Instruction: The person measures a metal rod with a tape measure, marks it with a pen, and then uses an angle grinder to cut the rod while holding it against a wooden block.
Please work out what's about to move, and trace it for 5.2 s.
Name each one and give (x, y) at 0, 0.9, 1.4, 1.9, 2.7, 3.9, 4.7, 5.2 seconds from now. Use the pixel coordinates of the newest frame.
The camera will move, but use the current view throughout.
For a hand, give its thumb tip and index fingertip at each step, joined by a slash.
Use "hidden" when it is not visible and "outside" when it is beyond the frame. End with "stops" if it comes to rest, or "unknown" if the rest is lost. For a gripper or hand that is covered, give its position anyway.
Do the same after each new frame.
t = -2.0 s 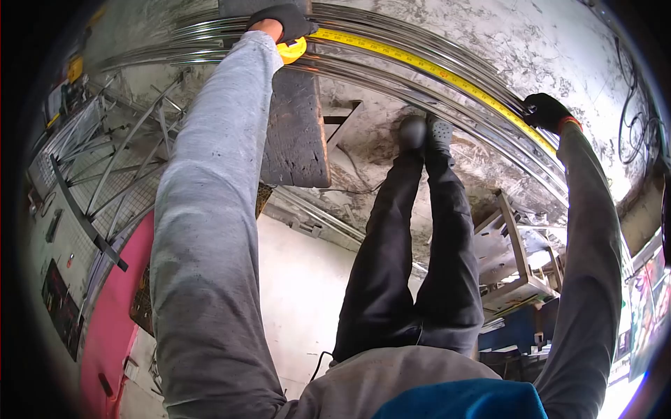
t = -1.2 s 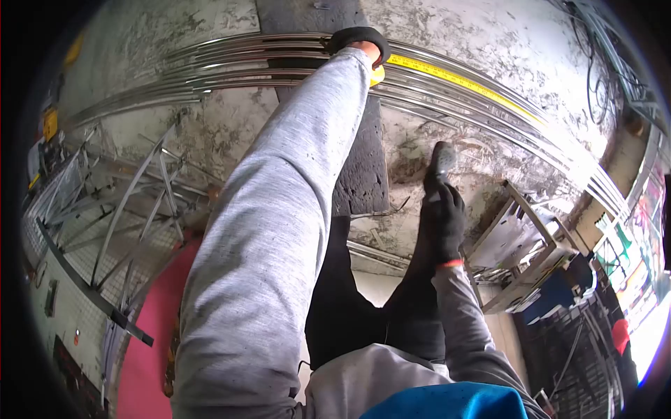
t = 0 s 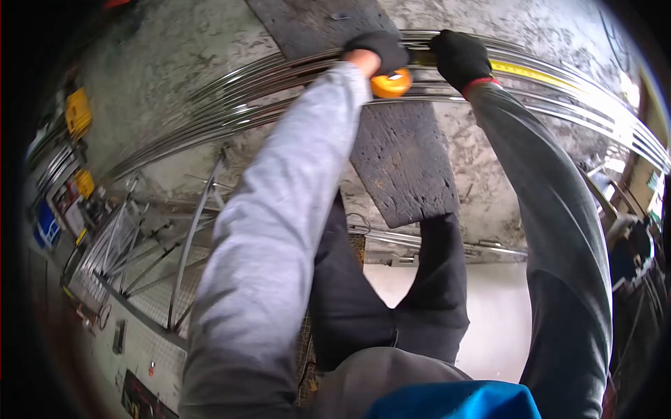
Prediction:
yellow-orange tape measure: (391, 83) (265, 107) (264, 111) (265, 106) (264, 105) (256, 102) stops
white marker pen: hidden hidden hidden (237, 45) (300, 43) stops
left hand: (401, 59)/(392, 54) (280, 76)/(270, 79) (278, 77)/(265, 83) (259, 52)/(252, 49) (316, 49)/(321, 43) (322, 53)/(319, 53) (319, 52)/(318, 49) (317, 52)/(318, 48)
right hand: (437, 49)/(434, 45) (394, 59)/(401, 36) (302, 89)/(309, 59) (306, 90)/(312, 62) stops

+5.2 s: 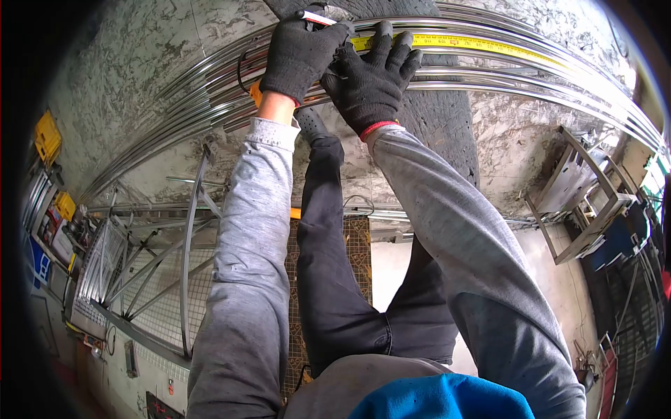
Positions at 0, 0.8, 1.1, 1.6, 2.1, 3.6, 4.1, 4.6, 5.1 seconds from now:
yellow-orange tape measure: (258, 94) (258, 94) (256, 94) (285, 92) (301, 79) outside outside hidden hidden
white marker pen: (318, 19) (318, 19) (316, 18) (255, 29) (291, 61) (497, 406) outside hidden hidden
left hand: (344, 26)/(343, 21) (343, 24)/(339, 19) (342, 25)/(341, 19) (258, 29)/(263, 18) (313, 68)/(286, 64) (498, 403)/(491, 403) (592, 416)/outside unknown
right hand: (320, 71)/(334, 35) (319, 71)/(335, 32) (320, 70)/(334, 32) (322, 73)/(332, 36) (325, 72)/(338, 35) (604, 264)/(585, 232) (648, 199)/(632, 172) (650, 233)/(624, 209) unknown

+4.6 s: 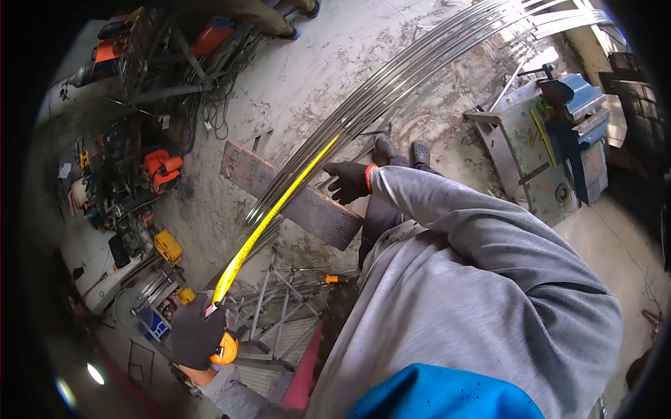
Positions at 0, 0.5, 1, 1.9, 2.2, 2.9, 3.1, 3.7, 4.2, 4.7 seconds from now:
yellow-orange tape measure: (223, 348) (261, 259) (241, 236) (302, 76) (335, 67) (420, 52) (427, 44) (433, 37) (432, 37) (425, 49)
left hand: (217, 313)/(208, 306) (271, 225)/(270, 231) (260, 209)/(253, 216) (311, 68)/(308, 80) (345, 61)/(340, 73) (437, 24)/(433, 34) (443, 18)/(439, 28) (451, 13)/(447, 23) stops
right hand: (322, 166)/(326, 174) (311, 142)/(303, 146) (448, 12)/(446, 22) outside outside outside outside outside outside outside

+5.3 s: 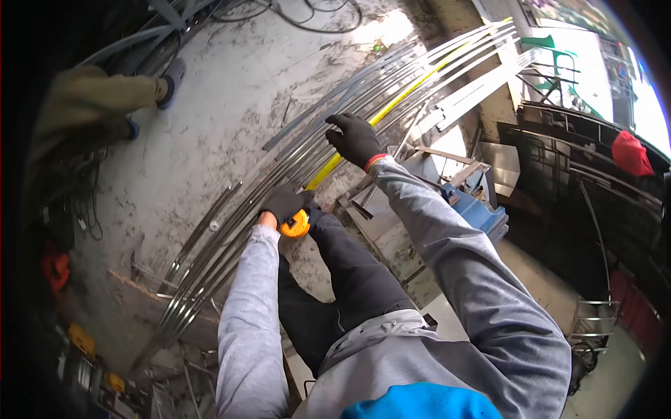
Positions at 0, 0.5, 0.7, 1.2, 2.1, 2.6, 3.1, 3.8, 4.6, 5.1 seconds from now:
yellow-orange tape measure: (295, 223) (308, 207) (302, 203) (215, 292) hidden hidden (191, 285) (194, 298) (163, 342) (162, 345)
left hand: (310, 193)/(298, 196) (305, 177)/(306, 167) (292, 178)/(293, 170) (205, 278)/(206, 280) unknown
right hand: (328, 134)/(329, 119) (251, 196)/(250, 195) (262, 189)/(261, 187) (267, 177)/(266, 174) unknown

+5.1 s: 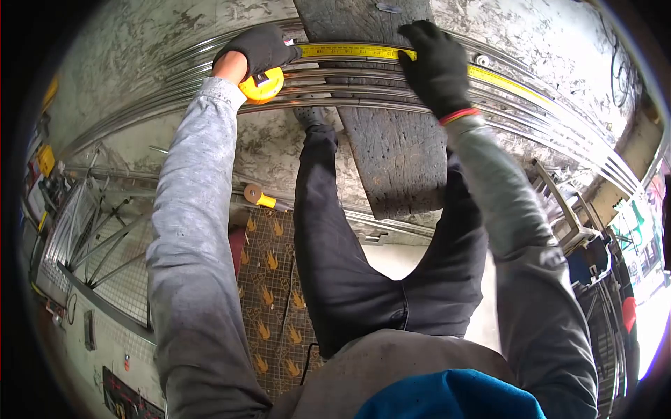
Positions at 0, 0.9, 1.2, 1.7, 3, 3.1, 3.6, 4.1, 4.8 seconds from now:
yellow-orange tape measure: (262, 85) (285, 90) (318, 79) (322, 81) (323, 83) (323, 83) (323, 83) hidden hidden
white marker pen: (288, 42) (294, 54) (284, 18) (341, 18) stops
left hand: (300, 53)/(276, 48) (308, 66)/(288, 52) (311, 23)/(302, 19) (359, 23)/(359, 25) stops
right hand: (401, 54)/(402, 29) (345, 83)/(360, 47) stops

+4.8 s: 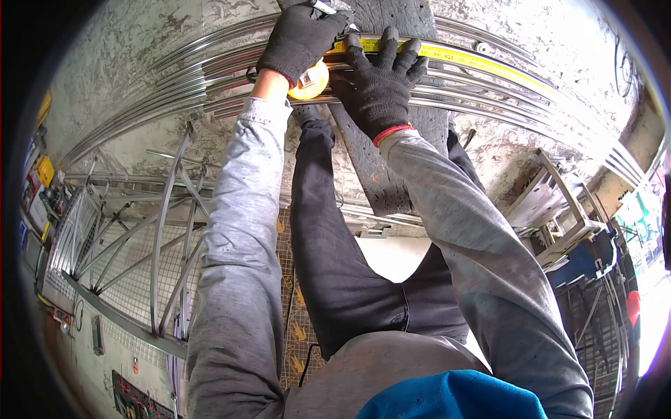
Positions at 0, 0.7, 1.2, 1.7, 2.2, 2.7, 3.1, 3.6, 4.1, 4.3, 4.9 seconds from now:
yellow-orange tape measure: hidden (309, 80) (304, 77) (320, 83) (368, 287) outside (505, 416) (561, 411) outside outside outside
white marker pen: (328, 10) (324, 10) (247, 20) (325, 44) hidden hidden hidden hidden hidden hidden hidden
left hand: (343, 15)/(348, 13) (340, 15)/(345, 14) (260, 22)/(262, 26) (337, 53)/(313, 44) (419, 276)/(405, 266) (528, 384)/(518, 388) (533, 402)/(521, 401) (587, 379)/(587, 375) (580, 371)/(576, 370) (552, 404)/(546, 410) outside

